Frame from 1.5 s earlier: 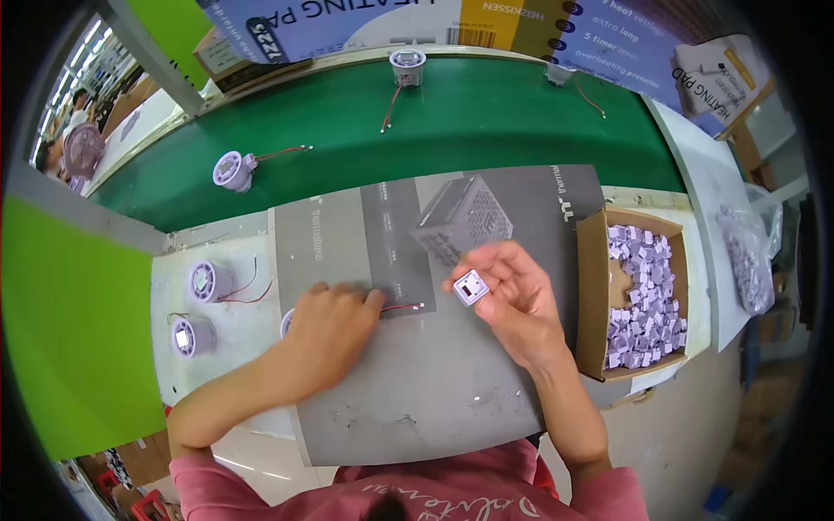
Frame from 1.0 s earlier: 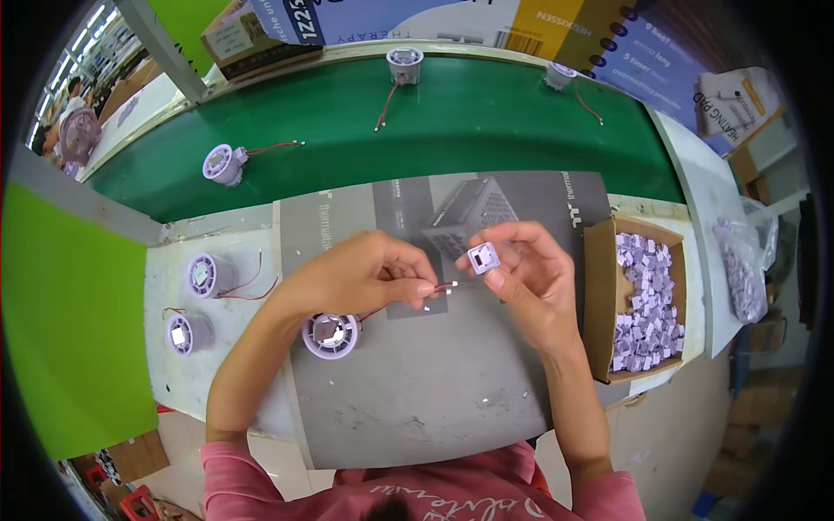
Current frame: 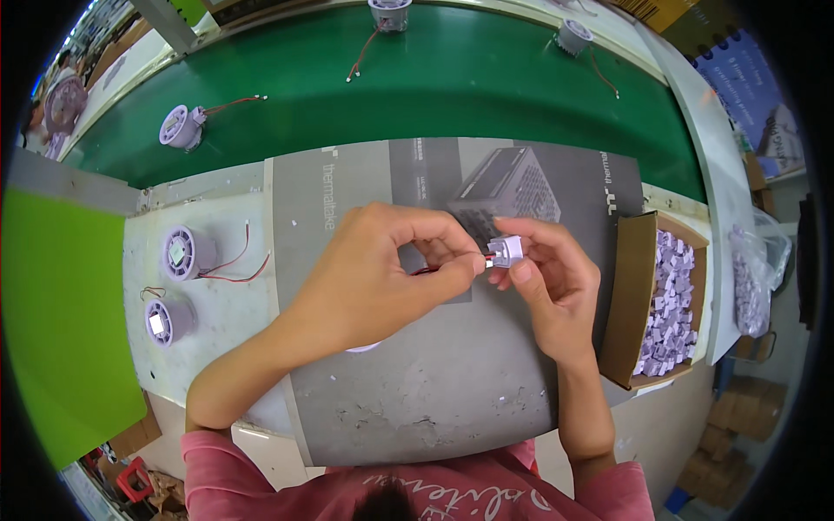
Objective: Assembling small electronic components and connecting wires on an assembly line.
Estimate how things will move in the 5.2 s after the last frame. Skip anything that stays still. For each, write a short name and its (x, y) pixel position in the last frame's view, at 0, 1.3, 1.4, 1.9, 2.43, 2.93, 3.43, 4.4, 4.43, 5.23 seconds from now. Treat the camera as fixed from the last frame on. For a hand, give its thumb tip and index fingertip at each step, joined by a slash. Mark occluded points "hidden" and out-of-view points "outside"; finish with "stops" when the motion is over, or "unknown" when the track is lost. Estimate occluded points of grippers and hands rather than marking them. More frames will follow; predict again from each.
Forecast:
purple fan head with wires: (362, 341) (362, 341) (362, 341) (375, 317) (393, 330) (408, 333) (414, 322) (378, 294) (376, 293) (418, 336)
small purple plastic hinge piece: (506, 250) (464, 280) (459, 282) (422, 300) (459, 309) (470, 316) (466, 288) hidden hidden (461, 277)
left hand: (473, 269)/(470, 269) (458, 308)/(435, 252) (420, 334)/(402, 281) (382, 344)/(386, 289) (414, 382)/(403, 296) (430, 388)/(424, 291) (443, 359)/(442, 275) (389, 335)/(405, 298) (390, 335)/(405, 296) (430, 445)/(450, 335)
right hand: (501, 273)/(501, 222) (474, 293)/(471, 256) (470, 296)/(467, 261) (436, 318)/(419, 285) (443, 328)/(442, 300) (453, 333)/(459, 313) (490, 311)/(492, 299) (440, 313)/(453, 321) (438, 310)/(453, 319) (482, 456)/(490, 146)

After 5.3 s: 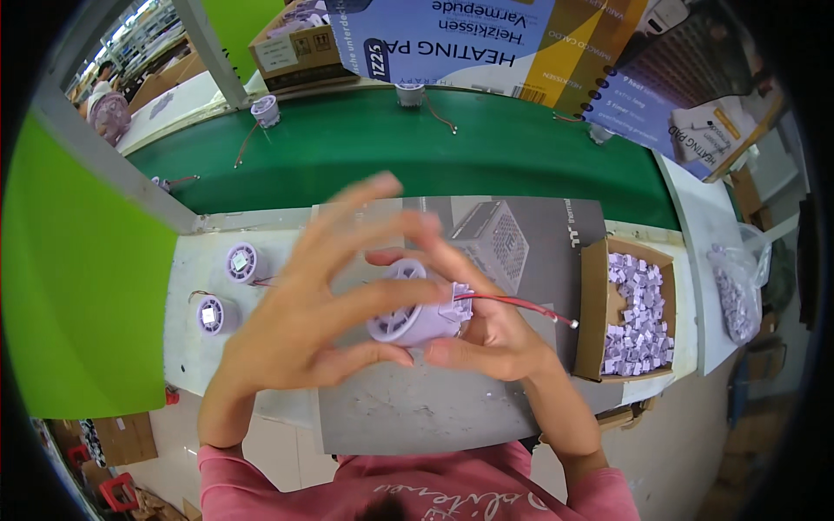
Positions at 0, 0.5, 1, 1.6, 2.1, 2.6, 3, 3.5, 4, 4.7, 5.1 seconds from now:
purple fan head with wires: (413, 306) (436, 246) (418, 269) (427, 253) (269, 223) (259, 168) (164, 182) stops
small purple plastic hinge piece: (459, 302) (424, 298) (396, 324) (431, 321) (163, 222) (244, 150) (235, 153) stops
purple fan head with wires: (265, 111) (265, 111) (265, 111) (265, 111) (265, 111) (265, 111) (205, 124) (271, 102) (290, 274) stops
purple fan head with wires: (409, 94) (409, 94) (409, 94) (409, 94) (409, 94) (409, 94) (409, 94) (409, 94) (409, 94) (367, 213) (353, 299)
left hand: (411, 354)/(422, 270) (409, 330)/(407, 300) (385, 341)/(384, 338) (384, 300)/(387, 316) (282, 277)/(286, 136) (259, 190)/(252, 154) (203, 156)/(208, 120) (270, 162)/(231, 144) (294, 160)/(300, 104) (361, 240)/(365, 200) (408, 302)/(414, 297)
right hand: (432, 367)/(427, 208) (408, 295)/(402, 233) (421, 320)/(371, 259) (380, 297)/(469, 207) (288, 259)/(310, 145) (477, 284)/(478, 183) (626, 309)/(657, 258) (659, 310)/(679, 261) (615, 338)/(624, 303) (609, 334)/(611, 323) (598, 296)/(592, 278)

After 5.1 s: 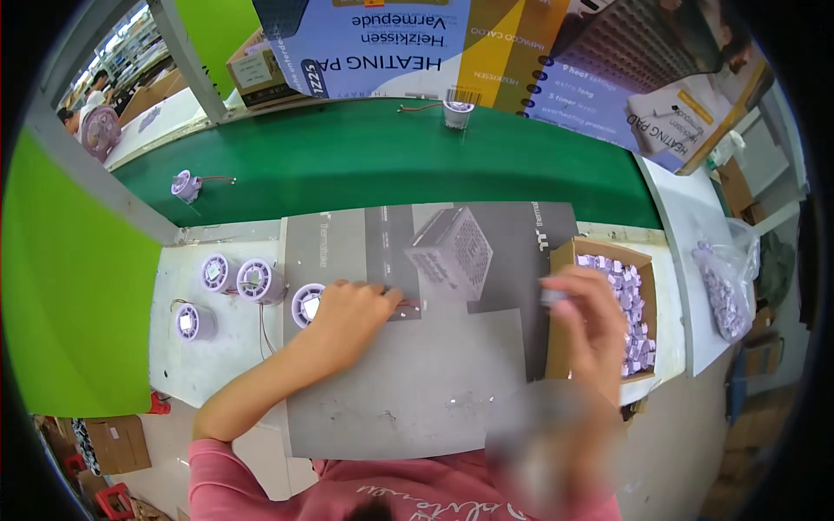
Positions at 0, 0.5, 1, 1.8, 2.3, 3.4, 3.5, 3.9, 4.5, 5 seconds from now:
purple fan head with wires: (313, 306) (313, 306) (313, 306) (313, 306) (313, 306) (313, 306) (313, 306) (313, 306) (330, 306) (343, 305)
small purple plastic hinge piece: (553, 297) (438, 266) (448, 268) (426, 282) (427, 290) (421, 296) (418, 298) (417, 298) (398, 305) (388, 306)
left hand: (375, 309)/(381, 304) (407, 292)/(417, 289) (403, 279)/(412, 270) (408, 290)/(410, 291) (408, 297)/(409, 307) (416, 307)/(408, 270) (408, 305)/(413, 266) (403, 303)/(414, 252) (385, 318)/(394, 270) (356, 340)/(365, 294)
right hand: (564, 301)/(556, 282) (446, 275)/(437, 247) (442, 277)/(449, 252) (428, 295)/(429, 264) (429, 306)/(428, 272) (429, 308)/(419, 281) (427, 308)/(417, 282) (425, 305)/(413, 285) (405, 315)/(400, 292) (397, 317)/(389, 289)

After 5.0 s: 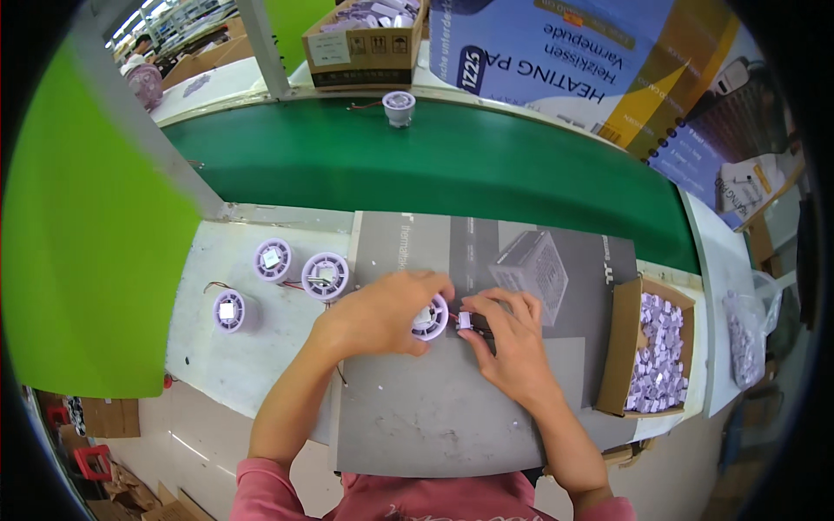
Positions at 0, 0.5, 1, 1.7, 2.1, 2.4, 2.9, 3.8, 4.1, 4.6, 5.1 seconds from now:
purple fan head with wires: (426, 315) (448, 309) (466, 309) (485, 313) (506, 316) (524, 315) (493, 345) (479, 230) (313, 148) (258, 165) (258, 165)
small purple plastic hinge piece: (465, 320) (485, 313) (500, 308) (517, 315) (530, 315) (542, 311) (511, 344) (363, 178) (331, 144) (274, 161) (274, 161)
purple fan head with wires: (399, 108) (399, 108) (399, 108) (399, 108) (399, 108) (399, 108) (399, 108) (399, 108) (399, 108) (290, 101) (466, 150)
left hand: (425, 352)/(442, 305) (441, 350)/(466, 301) (460, 353)/(474, 295) (480, 362)/(496, 294) (488, 359)/(507, 293) (500, 352)/(511, 290) (493, 385)/(454, 312) (453, 255)/(441, 206) (319, 177)/(313, 147) (301, 105)/(268, 107) (397, 224)/(407, 168)
right hand: (470, 332)/(472, 303) (480, 332)/(489, 310) (502, 325)/(505, 306) (522, 326)/(519, 312) (534, 331)/(534, 313) (537, 323)/(534, 306) (506, 360)/(511, 340) (605, 343)/(622, 308) (659, 358)/(664, 345) (627, 374)/(633, 359) (637, 371)/(641, 355)

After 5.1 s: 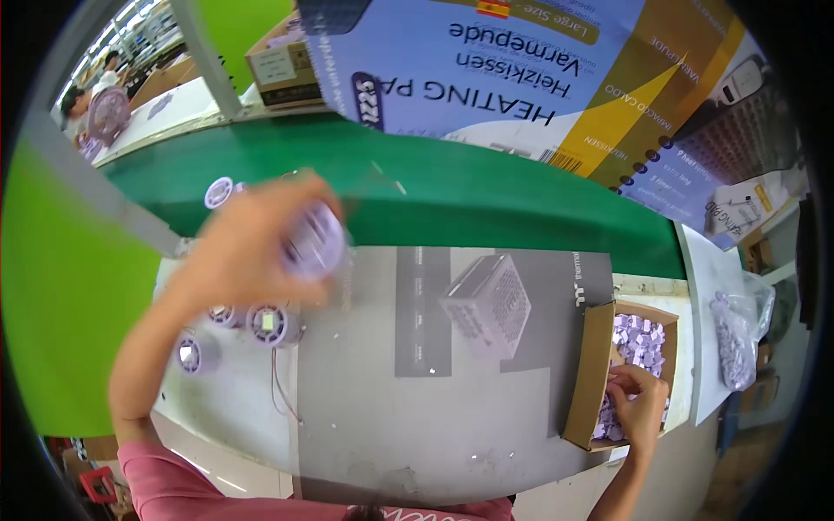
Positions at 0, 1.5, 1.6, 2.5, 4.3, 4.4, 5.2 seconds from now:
purple fan head with wires: (310, 242) (374, 392) (374, 392) (374, 392) (374, 392) (374, 392) (392, 378)
small purple plastic hinge piece: hidden (495, 327) (489, 327) (483, 332) (448, 349) (447, 350) (424, 371)
left hand: (312, 278)/(317, 213) (457, 352)/(455, 368) (458, 356)/(455, 372) (455, 344)/(459, 349) (419, 374)/(413, 341) (417, 377)/(408, 350) (385, 385)/(396, 349)
right hand: (610, 388)/(612, 372) (484, 342)/(501, 298) (480, 343)/(496, 298) (480, 348)/(490, 307) (450, 360)/(452, 326) (451, 360)/(453, 326) (433, 384)/(423, 354)

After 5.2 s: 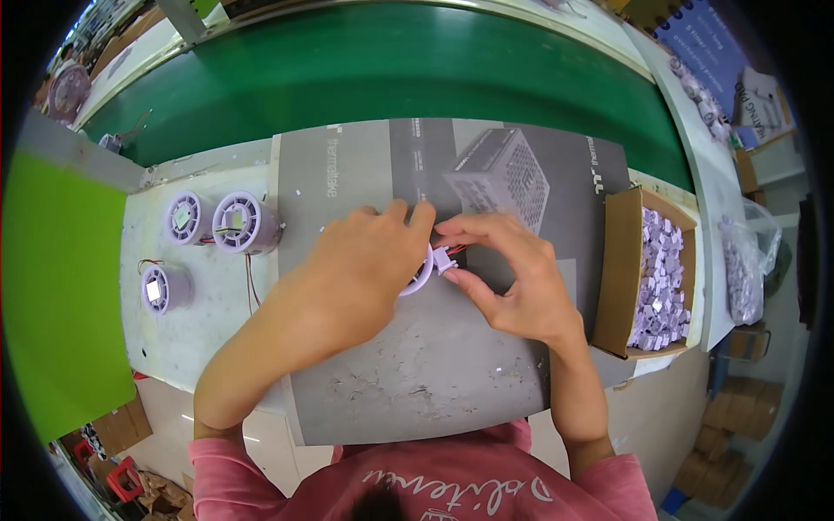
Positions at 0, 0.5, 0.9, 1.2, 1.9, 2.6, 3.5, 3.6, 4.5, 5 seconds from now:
purple fan head with wires: (407, 267) (438, 244) (454, 241) (459, 236) (458, 245) (467, 279) (541, 222) (534, 222) (552, 238) (549, 281)
small purple plastic hinge piece: (444, 259) (490, 225) (512, 215) (522, 217) (504, 236) (480, 323) (513, 274) (508, 274) (553, 263) (560, 291)
left hand: (395, 282)/(409, 233) (434, 301)/(446, 217) (458, 308)/(462, 216) (454, 297)/(462, 204) (447, 310)/(466, 210) (416, 316)/(514, 253) (487, 285)/(492, 272) (483, 288)/(486, 279) (342, 99)/(332, 97) (500, 345)/(567, 226)
right hand: (454, 277)/(445, 234) (489, 244)/(498, 218) (513, 238)/(525, 213) (521, 240)/(535, 217) (499, 258)/(519, 235) (482, 297)/(469, 172) (509, 231)/(524, 183) (497, 231)/(516, 192) (561, 206)/(520, 161) (634, 217)/(546, 136)

